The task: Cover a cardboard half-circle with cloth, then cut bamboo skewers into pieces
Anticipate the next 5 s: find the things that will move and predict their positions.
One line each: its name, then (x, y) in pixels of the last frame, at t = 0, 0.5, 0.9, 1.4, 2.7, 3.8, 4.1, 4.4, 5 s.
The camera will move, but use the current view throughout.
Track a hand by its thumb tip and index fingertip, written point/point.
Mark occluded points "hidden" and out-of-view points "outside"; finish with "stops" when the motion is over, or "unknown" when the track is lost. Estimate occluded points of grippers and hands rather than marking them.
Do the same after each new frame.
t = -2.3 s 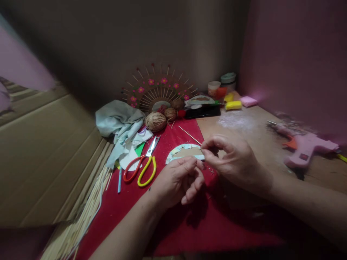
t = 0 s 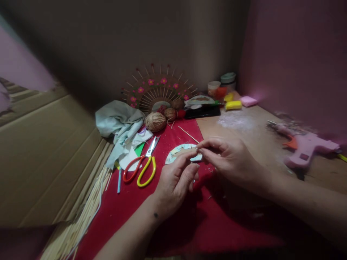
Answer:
cloth-covered cardboard half-circle: (183, 152) (184, 152) (189, 154) (183, 156) (181, 162) (183, 158) stops
small bunch of bamboo skewers: hidden hidden hidden hidden hidden hidden (80, 198) (118, 173) (161, 151)
left hand: (195, 164)/(200, 152) (195, 166)/(200, 161) (186, 151)/(190, 151) (195, 171)/(195, 174) (80, 222)/(87, 218) (80, 213)/(83, 220) outside outside (155, 168)/(156, 180)
right hand: (202, 149)/(196, 152) (201, 155)/(197, 161) (201, 152)/(198, 156) (199, 170)/(197, 172) (195, 166)/(194, 167) (198, 153)/(196, 155) (205, 143)/(201, 144) (204, 139)/(202, 141) (184, 138)/(186, 135)

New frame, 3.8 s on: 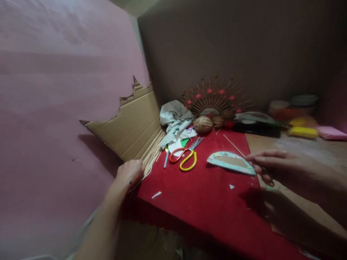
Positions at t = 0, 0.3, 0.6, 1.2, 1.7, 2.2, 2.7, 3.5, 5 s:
red and yellow scissors: (188, 154) (188, 154) (188, 154) (188, 154) (188, 154) (188, 154) (188, 154) (188, 154) (206, 155)
small bunch of bamboo skewers: hidden (145, 157) (175, 150) (205, 148) (211, 141) stops
short bamboo stick: (235, 147) (235, 147) (235, 147) (229, 140) (244, 136) (245, 153) (243, 153) (251, 144) (277, 169)
bamboo skewer: hidden hidden hidden hidden (222, 127) (252, 110) (250, 109) (254, 116) (274, 166)
left hand: (142, 166)/(140, 172) (127, 189)/(124, 200) (155, 192)/(151, 202) (197, 159)/(194, 170) (206, 151)/(211, 157) (245, 174)/(248, 181) (238, 174)/(240, 178) (239, 174)/(240, 181) (205, 163)/(211, 147)
right hand: (250, 159)/(244, 161) (263, 152)/(255, 153) (262, 149)/(257, 151) (228, 146)/(230, 144) (241, 136)/(241, 136) (242, 152)/(243, 151) (238, 156)/(240, 158) (246, 144)/(238, 139) (268, 154)/(261, 159)

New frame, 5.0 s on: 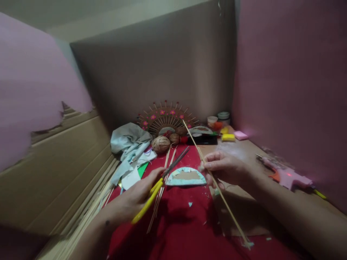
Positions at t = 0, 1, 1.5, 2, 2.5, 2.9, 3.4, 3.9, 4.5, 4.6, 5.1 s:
red and yellow scissors: (161, 182) (173, 183) (172, 187) (170, 190) (169, 187) (168, 184) (167, 186) (168, 188) (151, 171) (147, 173) (137, 182)
short bamboo stick: (213, 179) (215, 187) (214, 190) (216, 192) (218, 190) (220, 192) (223, 196) (223, 197) (223, 191) (222, 193) (223, 206)
bamboo skewer: (211, 177) (211, 184) (211, 186) (212, 188) (204, 178) (199, 172) (199, 175) (199, 177) (204, 172) (203, 174) (204, 189)
left hand: (161, 192)/(167, 171) (176, 194)/(182, 171) (176, 200)/(186, 173) (172, 196)/(182, 185) unknown
right hand: (205, 167)/(203, 172) (208, 181)/(207, 191) (209, 185)/(209, 195) (207, 187)/(207, 197) (200, 176)/(197, 183) (194, 170)/(199, 173) (199, 173)/(199, 180) (199, 175)/(198, 182) (199, 166)/(199, 171) (198, 168)/(197, 173) (193, 181)/(187, 184)

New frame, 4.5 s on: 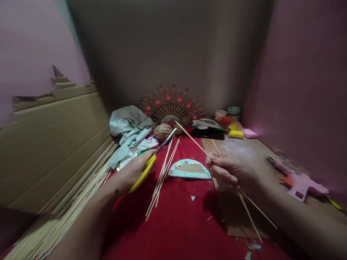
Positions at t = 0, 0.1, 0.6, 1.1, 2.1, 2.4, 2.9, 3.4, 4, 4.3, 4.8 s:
red and yellow scissors: (153, 158) (148, 160) (141, 169) stops
short bamboo stick: (237, 190) (236, 193) (236, 207) (237, 208) (225, 180) (223, 173) (222, 170) (210, 131) (200, 170) (204, 162) (204, 167)
bamboo skewer: (220, 168) (219, 170) (217, 186) (218, 186) (214, 182) (213, 177) (211, 162) (218, 196) stops
bamboo skewer: hidden hidden hidden hidden hidden hidden (162, 174) (165, 158) (209, 110) (207, 118) (208, 118)
left hand: (156, 166)/(159, 160) (149, 165)/(146, 163) (185, 165)/(189, 158) (183, 164)/(184, 164) unknown
right hand: (209, 160)/(209, 165) (209, 162)/(207, 167) (202, 176)/(194, 178) (204, 175)/(197, 179) (209, 152)/(210, 154) (206, 151)/(210, 151) (213, 140)/(218, 140) (214, 118)/(217, 118) (198, 157)/(200, 163) (199, 161)/(200, 162) (200, 166)/(200, 168)

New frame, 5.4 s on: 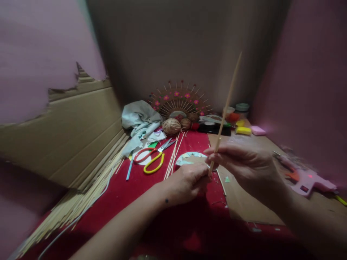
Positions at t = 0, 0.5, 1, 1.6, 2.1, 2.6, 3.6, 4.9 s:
red and yellow scissors: (153, 157) (153, 157) (156, 155) (174, 165) (183, 173) (184, 175) (181, 175) (173, 166)
short bamboo stick: (214, 157) (215, 182) (224, 196) (243, 194) (246, 199) (245, 201) (212, 145) (212, 145)
bamboo skewer: (224, 116) (215, 148) (217, 181) (226, 173) (226, 179) (225, 181) (223, 178) (215, 170)
left hand: (208, 180)/(208, 186) (212, 184)/(210, 188) (153, 161)/(152, 155) (178, 169)/(177, 165) (184, 179)/(186, 172) (185, 181)/(187, 175) (176, 184)/(178, 179) (172, 177)/(173, 173)
right hand: (210, 156)/(207, 156) (207, 144)/(211, 152) (205, 165)/(210, 168) (222, 169)/(221, 172) (224, 181)/(227, 186) (224, 184)/(223, 189) (216, 172)/(213, 177) unknown

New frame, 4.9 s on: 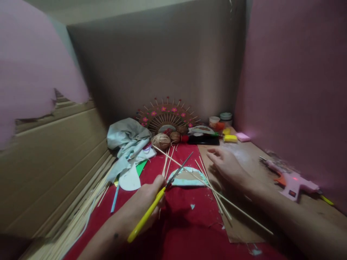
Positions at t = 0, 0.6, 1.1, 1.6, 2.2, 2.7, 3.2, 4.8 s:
red and yellow scissors: (163, 189) (172, 196) (173, 202) (174, 198) (173, 202) (149, 173) (133, 189) (133, 189)
bamboo skewer: (209, 187) (205, 181) (205, 188) (204, 183) (204, 186) (219, 183) (223, 206) (218, 186)
left hand: (163, 202)/(165, 197) (171, 204)/(172, 196) (170, 207)/(175, 200) (173, 203)/(175, 196) (167, 209)/(176, 196) (151, 181)/(147, 181) (177, 178)/(181, 165) outside/(132, 257)

